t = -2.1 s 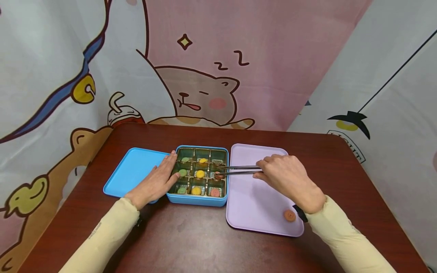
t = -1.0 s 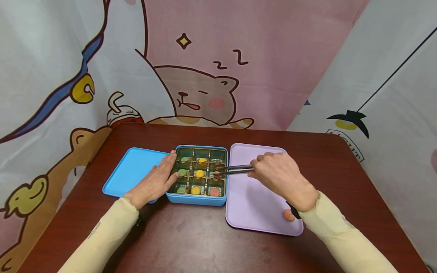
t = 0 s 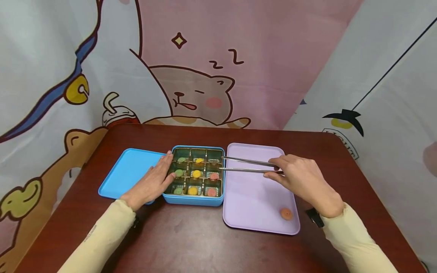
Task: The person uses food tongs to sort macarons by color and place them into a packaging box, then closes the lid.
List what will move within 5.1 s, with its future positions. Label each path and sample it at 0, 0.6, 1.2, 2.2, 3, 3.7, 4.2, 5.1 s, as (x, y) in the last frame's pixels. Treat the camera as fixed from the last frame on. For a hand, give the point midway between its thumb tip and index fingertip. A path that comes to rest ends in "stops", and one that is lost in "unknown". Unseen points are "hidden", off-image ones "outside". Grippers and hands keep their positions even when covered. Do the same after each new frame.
metal food tongs: (259, 167) (289, 179) (318, 196) (326, 212) (325, 203) (320, 199) (300, 188) (272, 168)
pink macaron: (286, 214) (286, 214) (286, 214) (286, 214) (284, 198) (280, 192) (261, 183) (236, 164)
right hand: (274, 172) (305, 187) (332, 203) (340, 214) (340, 209) (335, 206) (315, 194) (288, 174)

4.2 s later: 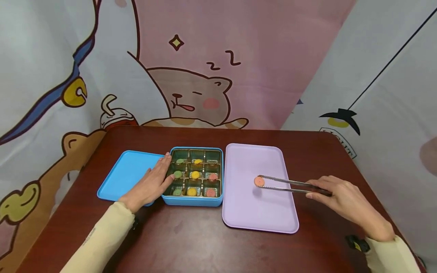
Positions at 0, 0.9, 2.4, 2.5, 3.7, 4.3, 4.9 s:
metal food tongs: (298, 187) (270, 168) (250, 152) (250, 152) (251, 152) (276, 159) (315, 172)
pink macaron: (259, 182) (234, 164) (215, 153) (215, 154) (213, 162) stops
right hand: (313, 193) (286, 173) (260, 155) (259, 155) (262, 156) (291, 169) (329, 183)

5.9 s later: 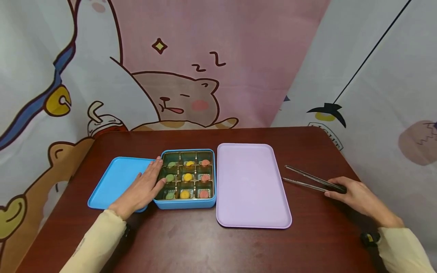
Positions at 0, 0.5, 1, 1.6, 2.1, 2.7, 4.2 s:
blue square box lid: (122, 183) (122, 183) (122, 183) (122, 183) (122, 183) (122, 183) (111, 162)
right hand: (331, 189) (330, 188) (303, 169) (239, 181) (217, 189) stops

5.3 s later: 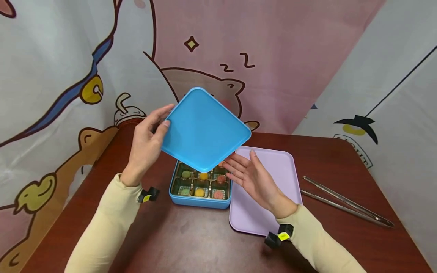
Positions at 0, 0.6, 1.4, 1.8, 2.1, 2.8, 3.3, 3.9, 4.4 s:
blue square box lid: (204, 130) (213, 129) (207, 144) (205, 152) (204, 159) (204, 171) (202, 172) stops
left hand: (174, 113) (184, 122) (175, 137) (176, 146) (178, 154) (185, 172) (185, 176) stops
right hand: (244, 152) (255, 142) (251, 144) (244, 153) (240, 163) (234, 179) (230, 181) (229, 183) (228, 185)

